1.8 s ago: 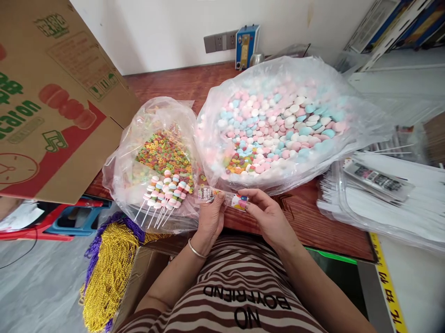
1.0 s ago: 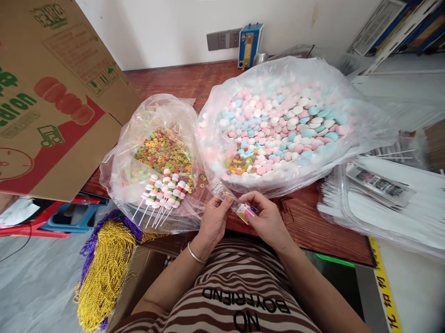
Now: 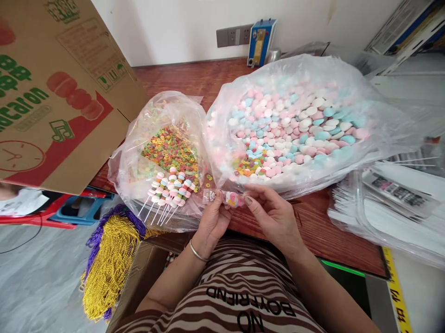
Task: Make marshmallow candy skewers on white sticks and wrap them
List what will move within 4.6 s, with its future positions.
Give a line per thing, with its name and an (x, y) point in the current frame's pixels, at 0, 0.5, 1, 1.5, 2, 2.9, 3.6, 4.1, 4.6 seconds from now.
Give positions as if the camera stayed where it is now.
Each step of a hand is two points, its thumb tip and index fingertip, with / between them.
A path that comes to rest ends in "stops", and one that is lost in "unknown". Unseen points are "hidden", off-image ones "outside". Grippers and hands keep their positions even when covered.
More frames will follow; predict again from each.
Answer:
clear printed candy wrapper: (224, 198) (150, 211) (105, 236) (169, 192) (184, 188) (184, 186) (187, 183) (191, 183) (191, 182)
pink and white marshmallow skewer: hidden hidden hidden (204, 187) (226, 192) (224, 206) (222, 205) (238, 200) (228, 200)
left hand: (224, 188)/(224, 193) (143, 199)/(143, 211) (105, 224)/(106, 235) (158, 186)/(162, 193) (178, 181)/(183, 190) (184, 180)/(185, 182) (195, 177)/(196, 184) (187, 176)/(188, 180) (189, 175)/(191, 181)
right hand: (244, 199)/(242, 188) (197, 200)/(192, 200) (140, 201)/(141, 203) (232, 184)/(227, 180) (261, 193)/(257, 188) (266, 227)/(252, 225) (251, 219)/(244, 212) (252, 221)/(244, 222) (249, 221)/(243, 217)

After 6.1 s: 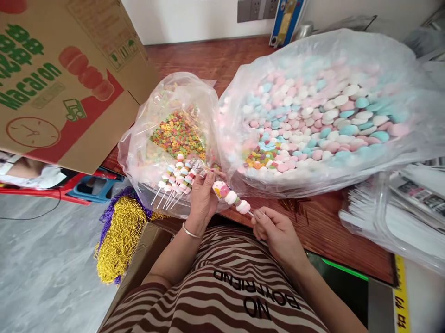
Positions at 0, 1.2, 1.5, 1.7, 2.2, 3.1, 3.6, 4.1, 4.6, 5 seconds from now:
clear printed candy wrapper: (209, 177) (220, 177) (222, 179) (224, 177) (240, 172) (229, 164) (230, 165) (239, 172) (244, 166) (255, 160)
pink and white marshmallow skewer: (232, 198) (237, 196) (234, 192) (237, 189) (247, 187) (245, 183) (243, 182) (245, 182) (247, 172) (257, 167)
left hand: (214, 170)/(213, 172) (224, 165)/(228, 176) (226, 170)/(234, 181) (232, 175)/(240, 181) (248, 201)/(260, 176) (250, 145)/(247, 154) (231, 144)/(240, 144) (252, 153)/(249, 164) (260, 163)/(260, 169) (267, 185)/(259, 175)
right hand: (255, 210)/(253, 225) (255, 218)/(254, 223) (249, 208)/(247, 218) (251, 206)/(247, 215) (259, 206)/(252, 213) (260, 211)/(257, 205) (263, 213)/(250, 217) (256, 204)/(250, 208) (254, 203)/(251, 213) (267, 206)/(260, 209)

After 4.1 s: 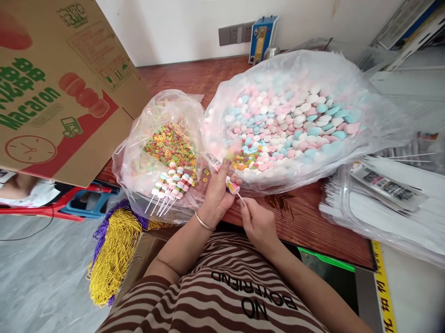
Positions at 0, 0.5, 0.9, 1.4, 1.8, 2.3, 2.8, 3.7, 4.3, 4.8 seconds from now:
clear printed candy wrapper: (222, 173) (225, 167) (236, 161) (226, 169) (234, 175) (217, 202) (244, 192) (255, 187) (270, 189) (263, 182)
pink and white marshmallow skewer: (229, 181) (229, 172) (238, 167) (229, 173) (236, 178) (219, 203) (244, 192) (255, 187) (268, 189) (262, 182)
gold twist tie: hidden hidden hidden hidden hidden hidden (282, 207) (256, 206) (253, 192) (253, 194)
left hand: (231, 156)/(231, 165) (238, 163)/(240, 169) (244, 182)/(240, 175) (246, 185)/(242, 182) (244, 193)/(244, 194) (238, 214)/(227, 221) (238, 196)/(239, 199) (250, 200)/(251, 205) (248, 195)/(254, 190) (256, 191)/(253, 195)
right hand: (240, 201)/(236, 205) (237, 200)/(237, 210) (250, 203)/(245, 206) (245, 199)/(241, 196) (248, 195)/(248, 206) (246, 214)/(238, 227) (287, 221)/(278, 213) (259, 210)/(256, 213) (254, 194)/(253, 207) (259, 196)/(257, 203)

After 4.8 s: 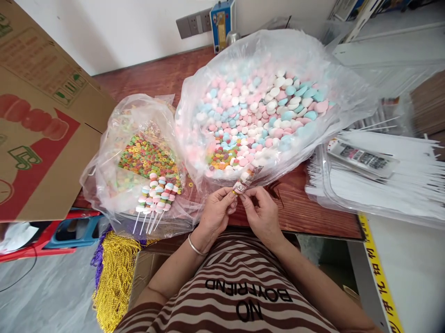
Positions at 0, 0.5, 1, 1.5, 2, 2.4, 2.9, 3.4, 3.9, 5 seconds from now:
clear printed candy wrapper: (245, 179) (259, 185) (242, 175) (260, 220) (227, 231) (210, 207) hidden hidden hidden hidden
pink and white marshmallow skewer: (244, 180) (257, 186) (242, 177) (262, 216) (225, 228) (210, 207) hidden hidden hidden hidden
gold twist tie: (238, 193) (243, 197) (239, 195) (275, 188) (223, 218) (206, 193) hidden hidden hidden hidden
clear printed candy wrapper: (362, 157) (362, 157) (362, 157) (362, 157) (362, 157) (362, 157) (358, 149) (355, 141) (335, 145) (213, 198)
left hand: (239, 191)/(238, 194) (236, 201)/(244, 189) (233, 194)/(240, 195) (195, 248)/(226, 290) (178, 234)/(235, 234) (173, 219)/(200, 213) (150, 265)/(154, 245) (203, 249)/(196, 259) (230, 247)/(238, 237) (221, 195)/(220, 196)
right hand: (244, 195)/(244, 202) (243, 196)/(245, 191) (235, 197)/(235, 195) (272, 199)/(269, 197) (226, 217)/(231, 228) (211, 194)/(211, 201) (156, 266)/(150, 271) (363, 140)/(353, 151) (338, 139)/(347, 151) (223, 199)/(230, 209)

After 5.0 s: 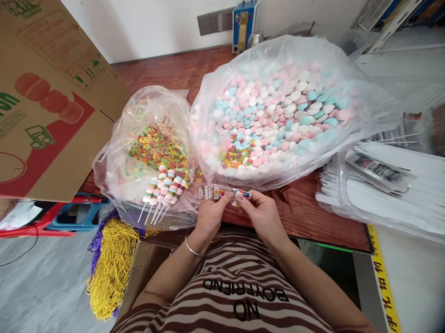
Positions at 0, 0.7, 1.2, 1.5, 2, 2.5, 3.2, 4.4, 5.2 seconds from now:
clear printed candy wrapper: (224, 194) (214, 191) (215, 191) (217, 194) (208, 193) (82, 255) (149, 203) (167, 193) (164, 186)
pink, blue and white marshmallow skewer: hidden hidden hidden hidden hidden hidden (173, 192) (197, 202) (193, 200)
left hand: (233, 192)/(230, 193) (222, 187)/(221, 191) (222, 188)/(224, 191) (227, 192)/(227, 195) (211, 186)/(208, 195) (75, 255)/(81, 256) (145, 194)/(145, 205) (170, 189)/(170, 187) (167, 178)/(177, 178)
right hand: (236, 196)/(241, 207) (236, 192)/(236, 189) (234, 198)/(230, 191) (232, 198)/(229, 197) (232, 193)/(229, 193) (151, 215)/(150, 216) (199, 181)/(195, 179) (218, 214)/(217, 226) (214, 213)/(208, 224)

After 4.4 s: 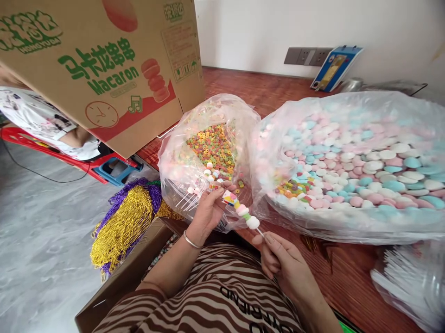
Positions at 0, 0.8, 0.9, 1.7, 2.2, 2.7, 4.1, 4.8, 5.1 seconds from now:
clear printed candy wrapper: (221, 190) (226, 183) (228, 181) (236, 188) (245, 189) (243, 182) (262, 193) (260, 191) (270, 192)
pink, blue and white marshmallow skewer: (243, 211) (240, 208) (240, 206) (245, 207) (250, 203) (250, 200) (266, 202) (263, 197) (271, 197)
left hand: (226, 188)/(223, 185) (231, 178)/(236, 181) (234, 180)/(239, 183) (238, 166)/(240, 173) (248, 173)/(252, 182) (247, 173)/(254, 184) (287, 202)/(282, 199) (287, 217)/(288, 213) (279, 210)/(273, 206)
right hand: (265, 234)/(254, 244) (260, 231)/(246, 238) (258, 227)/(245, 235) (260, 234)/(254, 226) (259, 223)/(251, 231) (262, 218)/(257, 229) (273, 221)/(264, 220) (272, 224)/(275, 205) (278, 230)/(274, 210)

